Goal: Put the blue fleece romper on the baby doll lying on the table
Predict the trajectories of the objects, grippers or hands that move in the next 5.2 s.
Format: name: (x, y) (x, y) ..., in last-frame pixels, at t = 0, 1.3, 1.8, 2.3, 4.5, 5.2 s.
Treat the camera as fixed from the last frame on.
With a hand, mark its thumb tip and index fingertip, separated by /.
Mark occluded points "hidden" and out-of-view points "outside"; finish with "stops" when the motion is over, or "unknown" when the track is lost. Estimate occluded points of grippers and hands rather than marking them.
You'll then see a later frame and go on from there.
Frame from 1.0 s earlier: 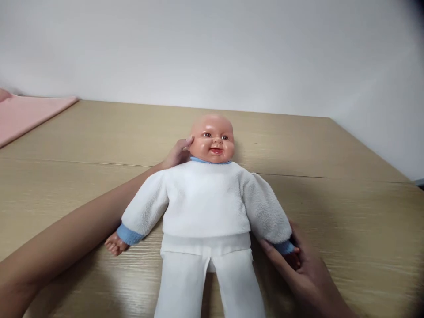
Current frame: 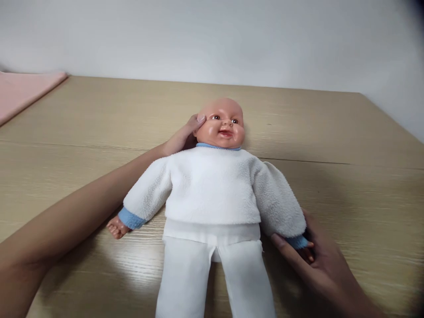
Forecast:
baby doll in white clothes: (213, 221) (211, 266) stops
left hand: (205, 114)/(219, 120) (152, 126)/(154, 119) (146, 144)/(147, 134) outside/(105, 262) unknown
right hand: (271, 236)/(272, 210) (269, 229)/(279, 196) (281, 242)/(313, 209) unknown

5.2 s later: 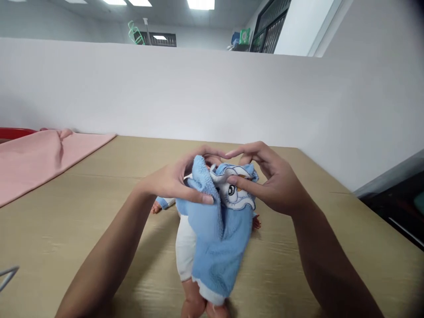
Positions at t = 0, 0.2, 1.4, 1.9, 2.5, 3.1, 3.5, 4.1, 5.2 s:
blue fleece romper: (219, 221) (214, 215) (218, 195) (225, 202) (243, 204) (214, 197) (219, 194) (216, 191) (226, 186)
left hand: (212, 204)/(229, 157) (216, 188)/(228, 157) (203, 160)/(205, 147) (218, 176)/(224, 168) (215, 159)/(209, 163) (195, 131)/(197, 154) (204, 181)/(207, 176) (208, 189)/(220, 181) (225, 166)/(225, 192)
right hand: (228, 180)/(228, 157) (221, 186)/(218, 160) (244, 166)/(236, 143) (249, 178)/(261, 160) (257, 167)/(268, 154) (230, 188)/(227, 173) (227, 178)/(218, 165) (222, 195)/(210, 177) (232, 159)/(228, 176)

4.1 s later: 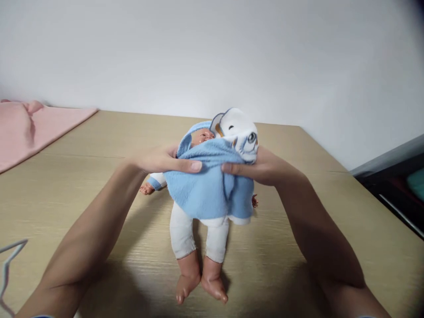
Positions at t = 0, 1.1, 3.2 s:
blue fleece romper: (213, 172) (227, 166) (207, 274)
left hand: (205, 170)/(218, 160) (228, 139)/(225, 173) (173, 270)/(174, 251)
right hand: (220, 177)/(206, 155) (235, 131)/(228, 154) (200, 269)/(196, 258)

